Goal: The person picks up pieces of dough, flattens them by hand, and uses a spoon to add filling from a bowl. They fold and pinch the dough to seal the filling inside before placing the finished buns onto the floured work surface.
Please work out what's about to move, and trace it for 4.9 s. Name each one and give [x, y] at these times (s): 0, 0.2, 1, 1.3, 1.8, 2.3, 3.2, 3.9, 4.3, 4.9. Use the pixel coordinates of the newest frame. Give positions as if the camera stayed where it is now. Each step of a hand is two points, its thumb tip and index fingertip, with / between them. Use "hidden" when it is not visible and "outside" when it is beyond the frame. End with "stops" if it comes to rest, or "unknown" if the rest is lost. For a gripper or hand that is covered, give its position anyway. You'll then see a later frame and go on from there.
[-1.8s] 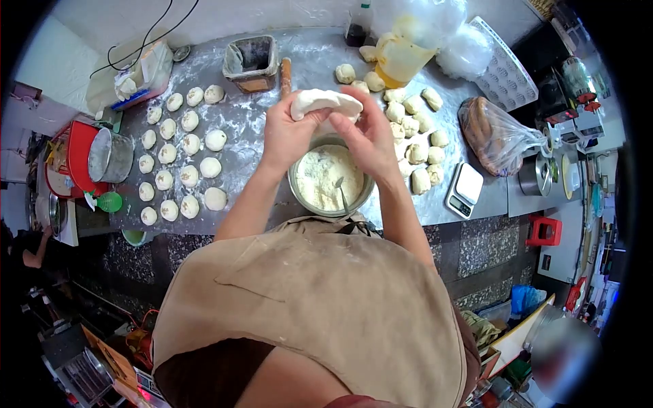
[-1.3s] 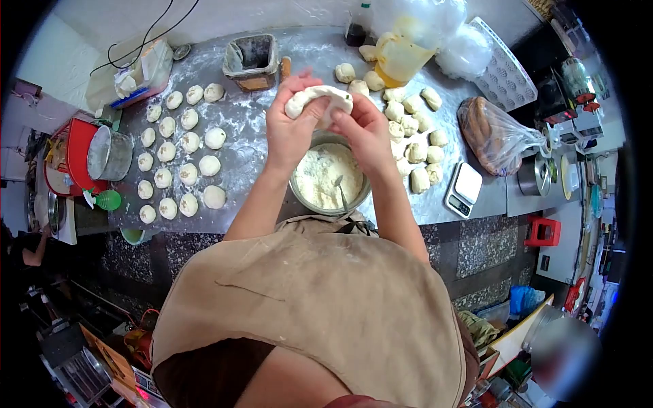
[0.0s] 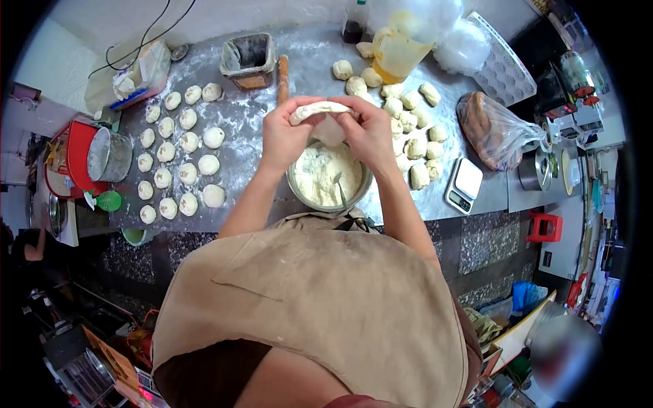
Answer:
white dough piece (bun): [322, 116] [323, 117] [328, 129] [331, 134] [273, 150] [291, 168] [303, 162] [317, 152] [308, 146] [315, 157]
metal spoon: [340, 188] [340, 188] [340, 188] [340, 188] [337, 180] [322, 174] [343, 182] [330, 156] [350, 162] [334, 176]
left hand: [321, 119]/[322, 101] [317, 119]/[321, 99] [319, 112]/[317, 101] [314, 125]/[317, 104] [268, 143]/[269, 134] [285, 161]/[290, 151] [290, 149]/[303, 145] [292, 130]/[321, 132] [290, 126]/[312, 127] [320, 148]/[327, 144]
right hand: [334, 115]/[333, 101] [336, 119]/[334, 104] [341, 130]/[341, 124] [342, 133]/[344, 125] [347, 205]/[339, 190] [331, 184]/[331, 180] [355, 173]/[350, 179] [337, 183]/[337, 173] [358, 178]/[354, 162] [337, 156]/[338, 151]

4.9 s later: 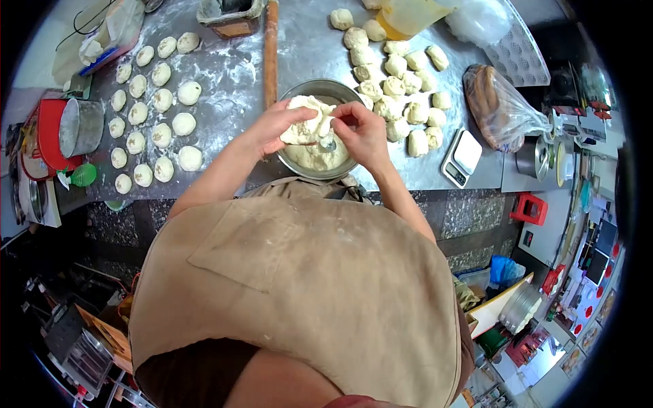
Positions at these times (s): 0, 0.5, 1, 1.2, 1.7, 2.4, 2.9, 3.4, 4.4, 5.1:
white dough piece (bun): [307, 120] [311, 119] [308, 126] [306, 127] [314, 104] [312, 113] [310, 110] [302, 113] [281, 133] [208, 71]
left hand: [314, 111]/[321, 104] [321, 119]/[333, 109] [317, 129]/[335, 118] [310, 131]/[329, 114] [311, 105]/[314, 91] [304, 103]/[317, 90] [298, 111]/[315, 82] [287, 87]/[317, 95] [283, 103]/[305, 115] [214, 64]/[206, 62]
right hand: [334, 121]/[335, 115] [335, 121]/[334, 112] [334, 124]/[330, 111] [332, 124]/[327, 113] [332, 116]/[335, 108] [324, 118]/[324, 108] [321, 125]/[320, 115] [316, 124]/[318, 115] [292, 142]/[277, 133] [232, 114]/[221, 83]

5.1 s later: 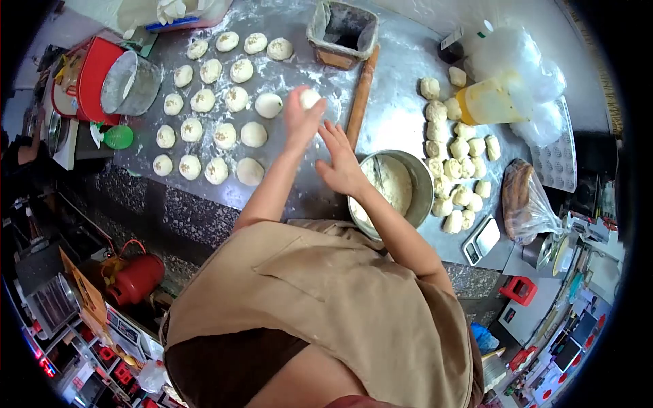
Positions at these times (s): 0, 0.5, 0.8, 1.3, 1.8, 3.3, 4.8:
white dough piece (bun): [309, 100] [289, 69] [283, 73] stops
white dough piece (bun): [430, 88] [430, 88] [430, 87] [455, 117] [475, 198] [469, 221] [462, 195]
left hand: [317, 96]/[307, 88] [299, 69]/[281, 58] [270, 70]/[262, 62] [434, 97]/[434, 89] [483, 162]/[460, 171] [473, 205]/[480, 182] [439, 184]/[444, 146]
right hand: [325, 159]/[325, 123] [437, 127]/[442, 122] [427, 86]/[441, 92] [458, 122]/[463, 107] [503, 187]/[484, 178] [490, 221]/[479, 200] [480, 197]/[466, 170]

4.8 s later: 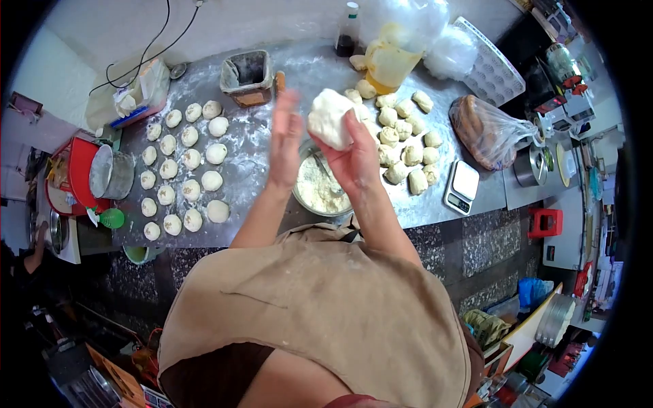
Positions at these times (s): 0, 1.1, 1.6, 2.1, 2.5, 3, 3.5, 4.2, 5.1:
white dough piece (bun): [333, 119] [315, 111] [309, 110] [313, 119] [319, 107] [314, 111] [312, 118] [309, 117] [313, 110]
left hand: [297, 118]/[296, 96] [324, 126]/[313, 91] [302, 102]/[306, 86] [300, 104]/[301, 81] [314, 103]/[315, 90] [317, 100]/[317, 84] [309, 101]/[307, 91] [308, 123]/[305, 104] [323, 108]/[321, 94]
right hand: [352, 112]/[332, 103] [348, 98]/[332, 98] [325, 110]/[323, 101] [329, 115]/[328, 102] [339, 103]/[337, 97] [332, 102]/[332, 92] [328, 114]/[325, 106] [324, 124]/[322, 109] [330, 108]/[332, 100]

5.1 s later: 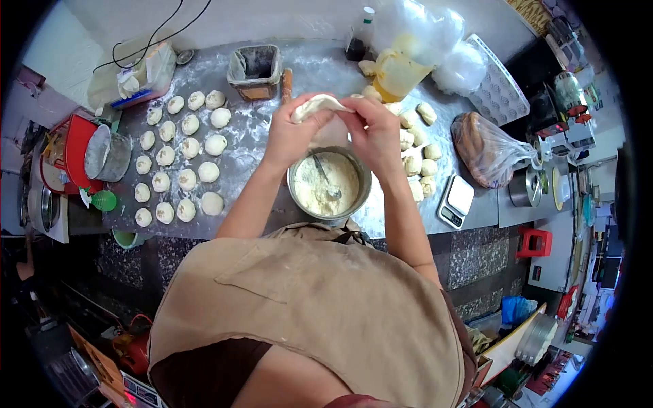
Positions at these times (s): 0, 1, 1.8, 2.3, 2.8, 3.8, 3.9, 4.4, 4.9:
white dough piece (bun): [322, 114] [275, 143] [293, 170] [292, 169] [306, 168] [313, 168] [315, 169] [317, 179] [329, 177]
metal spoon: [325, 178] [325, 178] [325, 176] [317, 198] [343, 176] [357, 177] [354, 167] stops
left hand: [334, 113]/[333, 98] [277, 138]/[276, 130] [290, 163]/[293, 156] [290, 163]/[293, 156] [287, 149]/[309, 151] [296, 147]/[317, 148] [304, 153]/[320, 152] [323, 175]/[329, 166] [332, 179]/[345, 167]
right hand: [340, 114]/[343, 106] [332, 159]/[336, 156] [337, 192]/[338, 190] [326, 206]/[324, 205] [363, 176]/[355, 177] [358, 196]/[360, 182] [352, 194]/[355, 177] [335, 180]/[336, 176] [346, 181]/[346, 175]

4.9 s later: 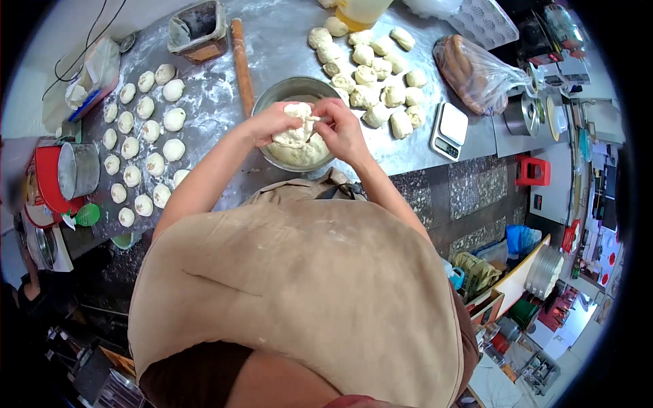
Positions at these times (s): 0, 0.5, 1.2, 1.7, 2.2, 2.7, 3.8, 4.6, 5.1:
white dough piece (bun): [297, 123] [294, 136] [299, 120] [330, 118] [360, 233] [374, 347] [377, 385] [263, 249] [190, 166]
left hand: [300, 126]/[314, 109] [298, 132]/[315, 125] [297, 104]/[305, 101] [328, 115]/[335, 107] [360, 224]/[384, 215] [375, 343]/[381, 343] [395, 375]/[392, 377] [261, 212]/[276, 225] [193, 162]/[195, 157]
right hand: [317, 125]/[315, 118] [315, 134]/[314, 124] [318, 121]/[317, 111] [340, 136]/[346, 122] [363, 248]/[369, 245] [369, 355]/[376, 355] [378, 393]/[383, 397] [262, 267]/[262, 263] [202, 188]/[197, 176]

